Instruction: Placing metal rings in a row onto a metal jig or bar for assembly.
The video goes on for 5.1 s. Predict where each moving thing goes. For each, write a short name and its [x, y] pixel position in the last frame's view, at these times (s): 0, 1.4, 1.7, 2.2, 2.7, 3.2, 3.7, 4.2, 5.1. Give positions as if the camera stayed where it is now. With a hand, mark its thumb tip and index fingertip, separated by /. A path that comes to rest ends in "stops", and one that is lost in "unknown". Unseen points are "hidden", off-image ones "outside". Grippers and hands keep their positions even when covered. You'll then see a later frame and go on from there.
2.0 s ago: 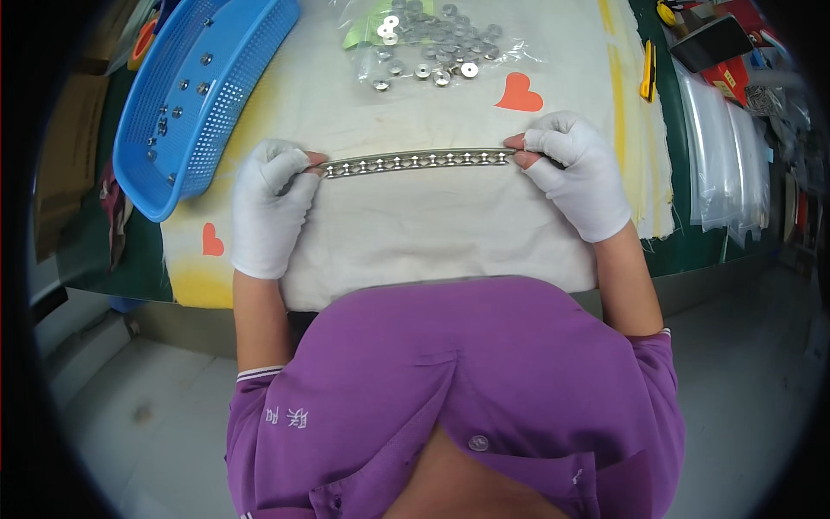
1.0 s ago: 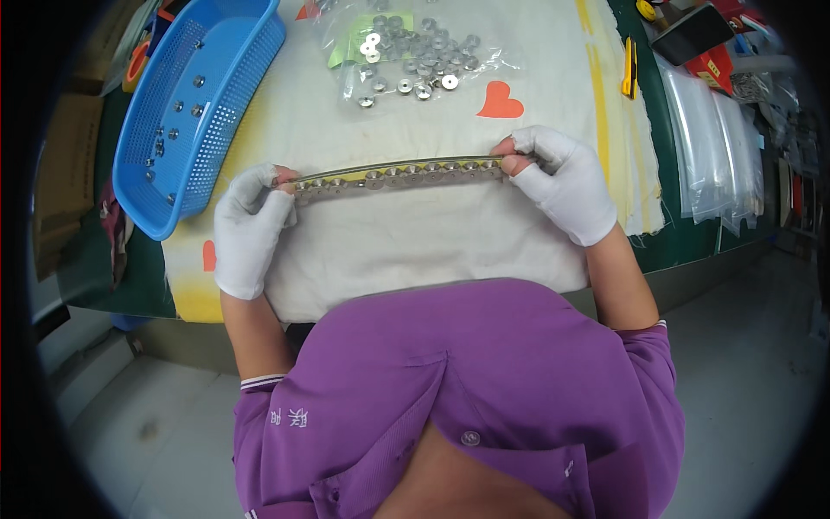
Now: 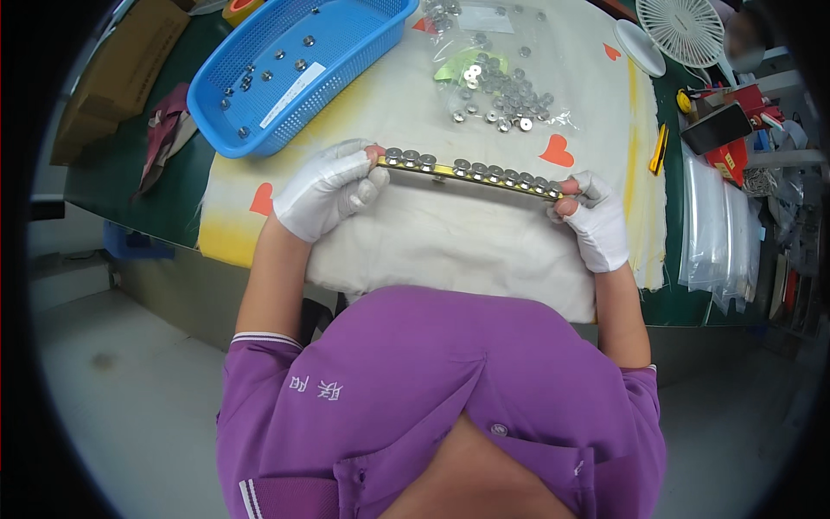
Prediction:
long metal bar with yellow tape: [472, 176] [638, 171] [627, 214] [627, 224] stops
bunch of silver metal rings: [506, 117] [506, 117] [506, 117] [515, 116] [504, 170] [515, 189] [511, 191] [505, 192] [498, 187]
left hand: [368, 150]/[379, 156] [241, 52]/[292, 36] [422, 186]/[430, 159] [466, 126]/[467, 88] [485, 193]/[491, 141] [494, 194]/[498, 173] [490, 193]/[503, 173] [486, 195]/[493, 178] [476, 191]/[476, 172]
right hand: [551, 204]/[558, 188] [706, 218]/[712, 216] [667, 260]/[672, 254] [547, 131]/[539, 105] [520, 189]/[501, 153] [518, 202]/[520, 176] [534, 194]/[527, 180] [530, 195]/[520, 179] [522, 182]/[512, 167]

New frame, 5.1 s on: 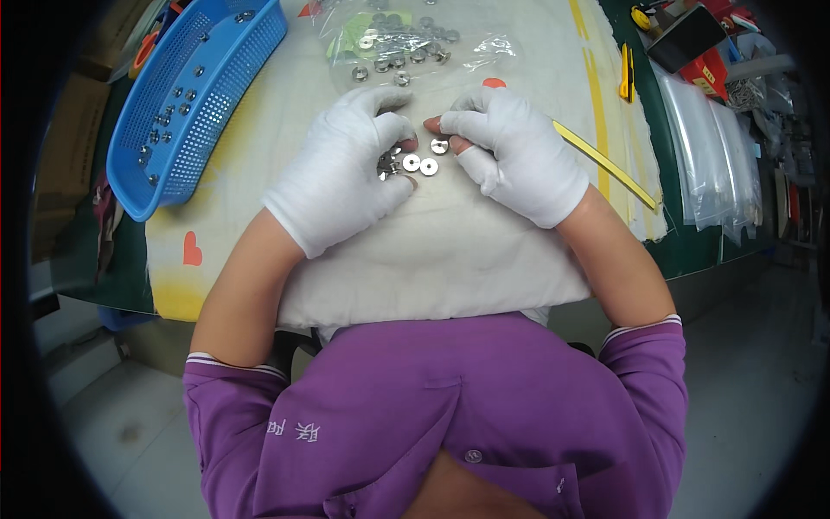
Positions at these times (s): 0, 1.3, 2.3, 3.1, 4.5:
bunch of silver metal rings: [418, 161] [416, 164] [393, 161] stops
left hand: [405, 172]/[400, 149] [375, 176]/[375, 154] [360, 161]/[355, 150] [362, 163]/[362, 147] [318, 142]/[321, 123]
right hand: [461, 145]/[445, 131] [461, 188]/[444, 144] [397, 174]/[403, 153] [398, 171]/[409, 151] [381, 133]/[373, 114]

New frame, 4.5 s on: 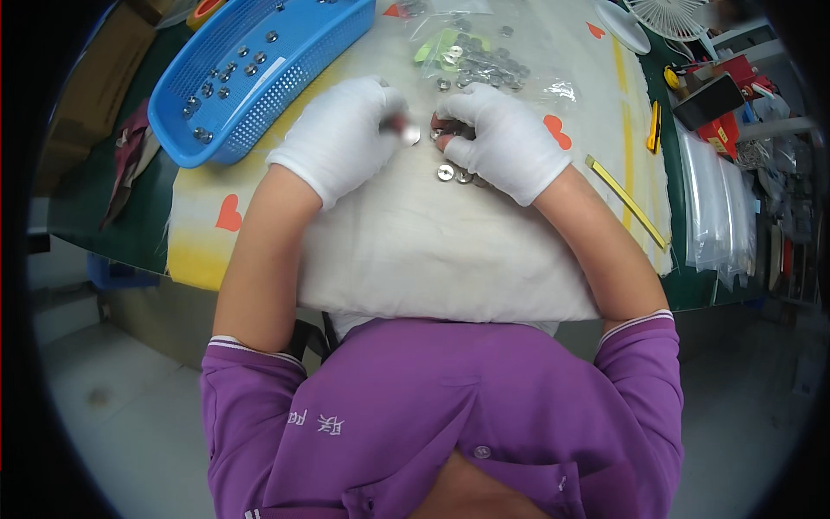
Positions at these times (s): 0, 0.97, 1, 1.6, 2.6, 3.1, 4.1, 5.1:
long metal bar with yellow tape: [628, 200] [628, 200] [628, 200] [628, 200] [628, 200] [628, 200] [628, 200] [629, 181]
bunch of silver metal rings: [454, 174] [412, 160] [412, 160] [418, 165] [421, 168] [457, 174] stops
left hand: [386, 136]/[391, 119] [382, 159]/[389, 143] [383, 159]/[390, 143] [384, 164]/[396, 144] [372, 160]/[377, 133] [363, 170]/[366, 146] [360, 117]/[361, 108] [357, 55]/[362, 42]
right hand: [446, 142]/[442, 123] [427, 162]/[435, 150] [427, 164]/[435, 153] [444, 168]/[445, 154] [443, 157]/[438, 136] [440, 133]/[430, 122] [498, 123]/[497, 109] [655, 210]/[659, 206]

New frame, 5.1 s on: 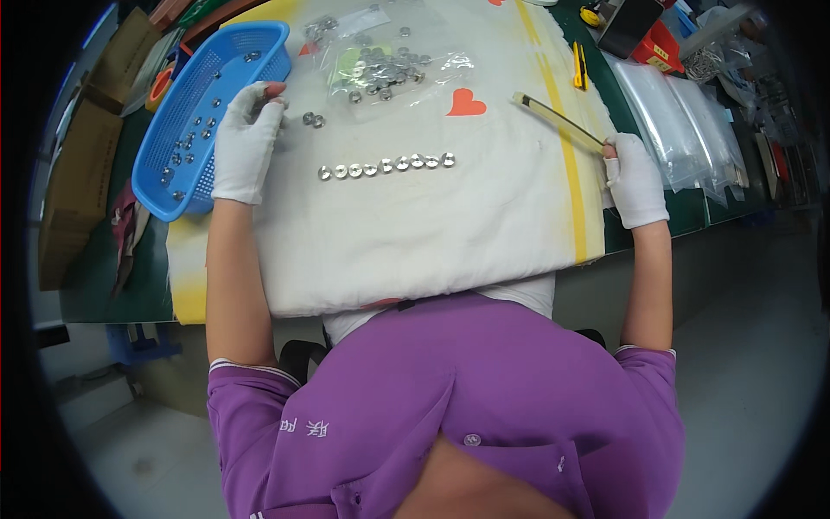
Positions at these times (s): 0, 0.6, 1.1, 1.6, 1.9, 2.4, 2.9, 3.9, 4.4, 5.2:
long metal bar with yellow tape: [565, 126] [362, 141] [377, 160] [379, 145] [375, 143] [346, 146] [356, 144] [378, 142] [384, 138] [386, 138]
bunch of silver metal rings: [386, 166] [386, 166] [386, 166] [386, 160] [384, 158] [356, 154] [366, 155] [389, 154] stops
left hand: [280, 100]/[283, 88] [313, 160]/[311, 147] [319, 193]/[314, 172] [312, 168]/[318, 157] [310, 163]/[317, 154] [337, 165]/[331, 147] [339, 166]/[330, 149] [351, 181]/[365, 155] [347, 187]/[362, 152] [354, 197]/[379, 157]
right hand: [604, 145]/[608, 141] [442, 157]/[435, 138] [471, 176]/[464, 154] [472, 155]/[465, 147] [471, 153]/[454, 137] [356, 163]/[362, 145] [383, 159]/[382, 139] [395, 162]/[398, 144] [404, 159]/[408, 139] [400, 164]/[399, 141]

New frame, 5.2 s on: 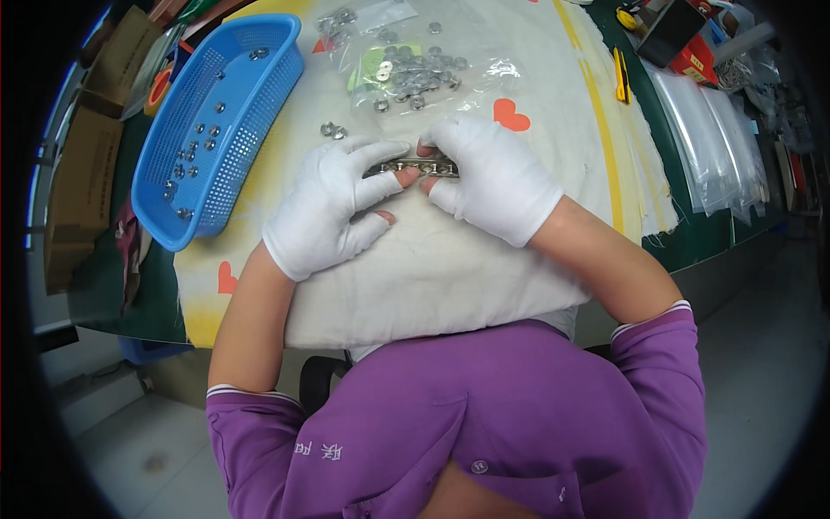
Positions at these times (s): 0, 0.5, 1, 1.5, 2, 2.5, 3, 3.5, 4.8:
left hand: [382, 218]/[412, 174] [380, 217]/[394, 164] [378, 217]/[395, 163] [373, 217]/[392, 162] [373, 212]/[392, 188] [389, 209]/[413, 181] [313, 171]/[316, 151] [320, 180]/[322, 168] [327, 189]/[324, 176]
right hand: [434, 181]/[433, 154] [421, 173]/[426, 159] [459, 181]/[463, 155] [473, 178]/[477, 153] [495, 181]/[493, 154] [486, 174]/[487, 153] [520, 177]/[512, 157] [504, 171]/[506, 159] [486, 188]/[482, 161]

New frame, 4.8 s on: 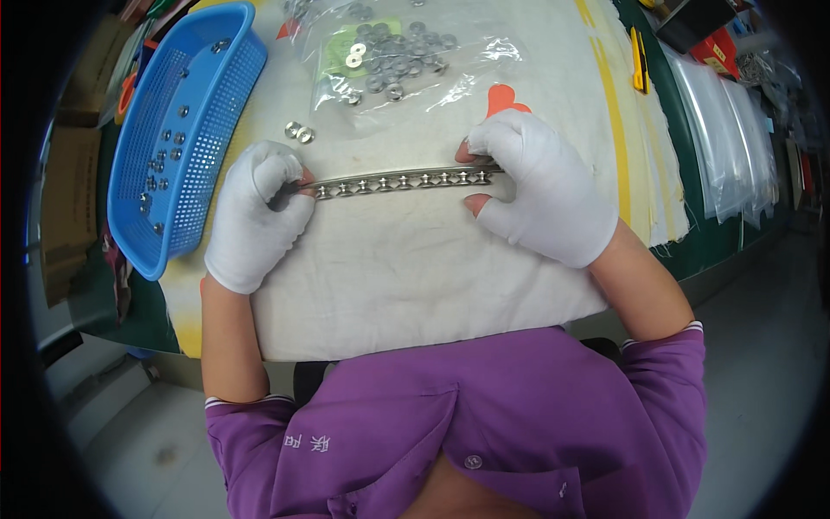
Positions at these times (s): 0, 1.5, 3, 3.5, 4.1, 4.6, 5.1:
long metal bar with yellow tape: [403, 173] [410, 170] [412, 167] [403, 162] [397, 152] [397, 138] [396, 138]
bunch of silver metal rings: [403, 182] [411, 179] [410, 177] [404, 173] [394, 142] [394, 127] [394, 125]
left hand: [301, 193]/[294, 183] [321, 210]/[363, 187] [316, 190]/[313, 171] [305, 184]/[309, 168] [272, 161]/[289, 155] [265, 150]/[284, 146] [259, 149]/[279, 147]
right hand: [478, 190]/[473, 160] [522, 171]/[515, 157] [512, 170]/[500, 157] [516, 169]/[497, 151] [515, 137]/[502, 131] [513, 122]/[512, 123] [508, 118]/[507, 125]

